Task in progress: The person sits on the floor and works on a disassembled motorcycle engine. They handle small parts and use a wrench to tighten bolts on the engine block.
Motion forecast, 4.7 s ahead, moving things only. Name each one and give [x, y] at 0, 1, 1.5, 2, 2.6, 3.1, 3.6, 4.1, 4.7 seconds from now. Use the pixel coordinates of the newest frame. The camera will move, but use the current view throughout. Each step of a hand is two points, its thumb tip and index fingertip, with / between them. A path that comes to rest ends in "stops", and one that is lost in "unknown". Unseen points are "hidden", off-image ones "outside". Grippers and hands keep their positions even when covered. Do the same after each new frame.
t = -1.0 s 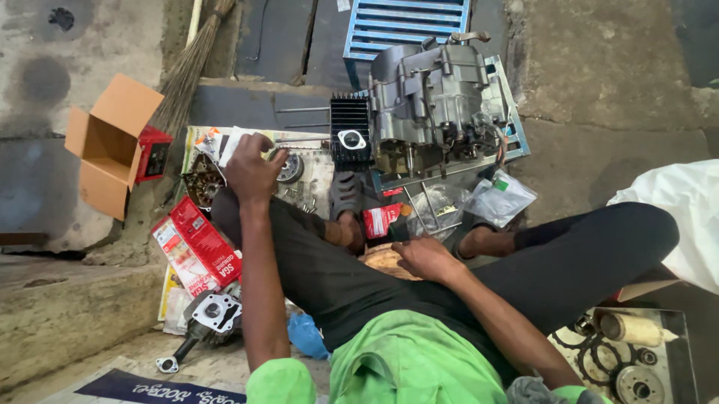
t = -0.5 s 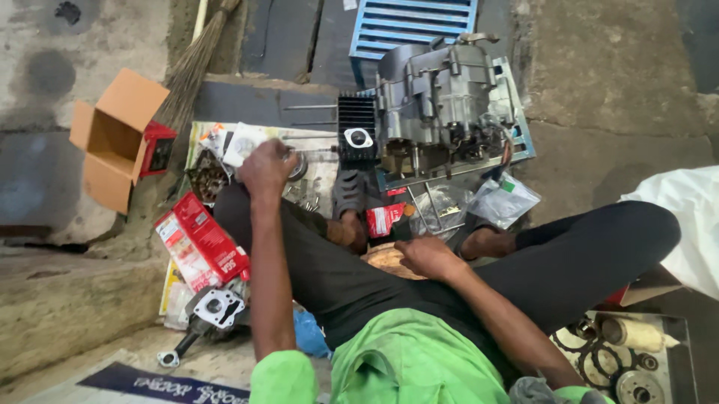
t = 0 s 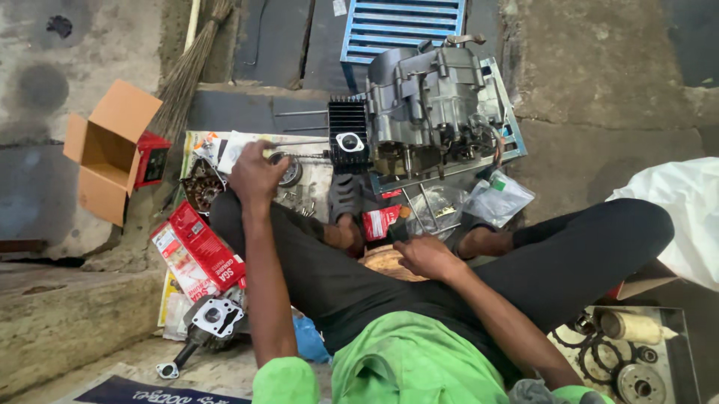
grey cloth rag: [541, 394] [541, 394] [541, 394] [552, 383] [578, 399] [677, 270] [418, 263] [419, 277] [394, 257]
left hand: [285, 157]/[269, 149] [279, 153]/[264, 159] [276, 159]/[261, 162] [273, 154]/[271, 146] [272, 144]/[245, 125] [272, 156]/[245, 148] [430, 272]/[436, 252] [431, 287]/[430, 265] [403, 283]/[405, 264]
right hand: [401, 263]/[398, 248] [399, 262]/[397, 248] [396, 264]/[391, 245] outside/[536, 383] outside/[585, 393] outside/[679, 186] [435, 287]/[418, 240] [425, 264]/[412, 258] [418, 290]/[406, 245]

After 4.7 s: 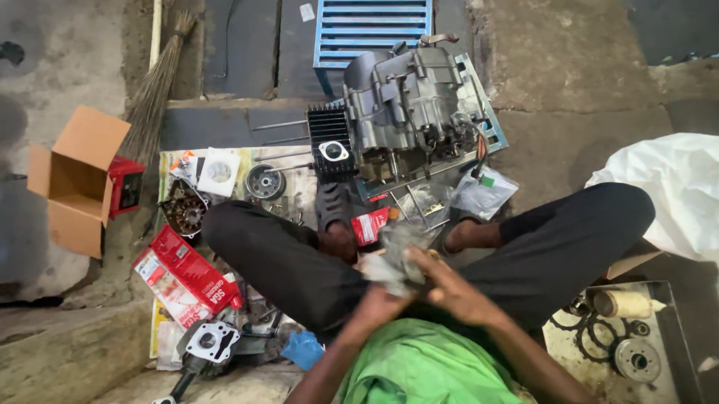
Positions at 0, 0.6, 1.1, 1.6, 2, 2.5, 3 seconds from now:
grey cloth rag: [395, 260] [413, 275] [391, 287] [439, 250] [469, 245] [433, 286] [437, 226]
left hand: [409, 287]/[409, 268] [406, 287]/[413, 270] [392, 287]/[392, 272] [373, 258]/[370, 249] [304, 239]/[310, 231] [448, 296]/[446, 257] [427, 250]/[432, 222]
right hand: [429, 295]/[411, 251] [452, 262]/[441, 235] [427, 268]/[424, 261] [531, 232]/[539, 222] [582, 225]/[583, 224] [459, 276]/[458, 264] [462, 246]/[454, 232]

